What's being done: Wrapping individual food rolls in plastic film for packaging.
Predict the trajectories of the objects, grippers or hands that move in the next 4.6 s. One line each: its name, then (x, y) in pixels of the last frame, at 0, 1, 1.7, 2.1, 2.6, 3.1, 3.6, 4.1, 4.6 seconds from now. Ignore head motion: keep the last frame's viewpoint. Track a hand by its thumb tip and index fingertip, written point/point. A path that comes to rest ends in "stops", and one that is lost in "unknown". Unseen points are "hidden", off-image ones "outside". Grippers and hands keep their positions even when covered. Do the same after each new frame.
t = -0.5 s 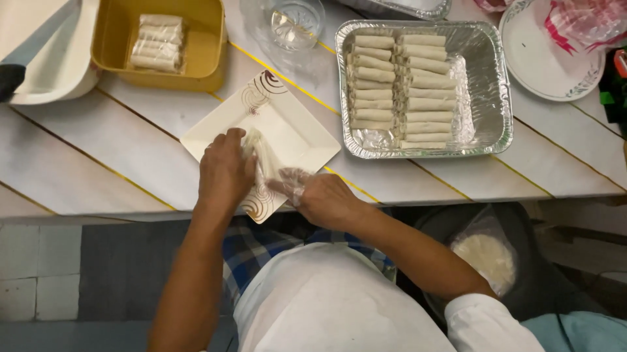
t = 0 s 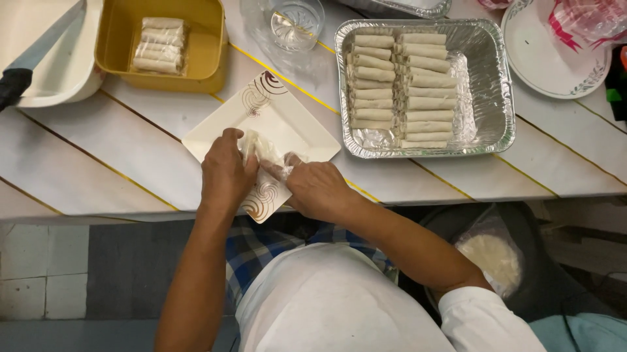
clear plastic bag: (274, 159) (278, 165) (275, 165) (272, 166) (273, 171) (270, 176) stops
left hand: (249, 157)/(238, 134) (254, 161)/(241, 137) (247, 155)/(238, 131) (249, 154)/(237, 139) (288, 193)/(274, 175) (291, 209)/(274, 189) (297, 211)/(298, 205) (303, 210)/(301, 204) (290, 205)/(287, 198)
right hand: (284, 198)/(292, 184) (286, 200)/(302, 195) (286, 201)/(303, 191) (286, 207)/(299, 192) (297, 225)/(303, 217) (307, 222)/(298, 217) (281, 191)/(281, 157) (259, 180)/(276, 155) (277, 182)/(287, 173)

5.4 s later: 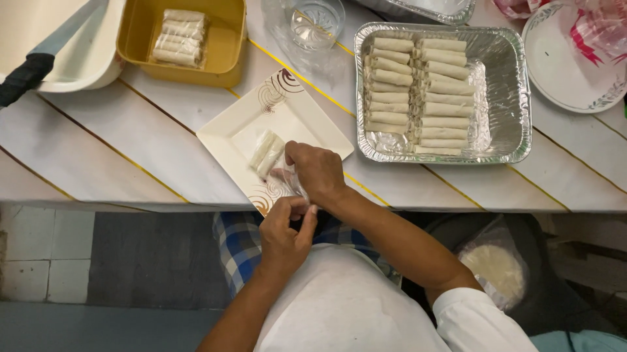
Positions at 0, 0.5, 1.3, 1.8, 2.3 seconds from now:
clear plastic bag: (281, 172) (288, 168) (292, 165) (284, 163) (286, 170)
left hand: (314, 207)/(306, 202) (275, 164)/(249, 132) (269, 149)/(264, 128) (275, 176)/(270, 175) (288, 187)/(280, 180)
right hand: (287, 167)/(294, 162) (294, 158)/(296, 149) (304, 152)/(306, 144) (296, 163)/(300, 159) (290, 174)/(309, 178)

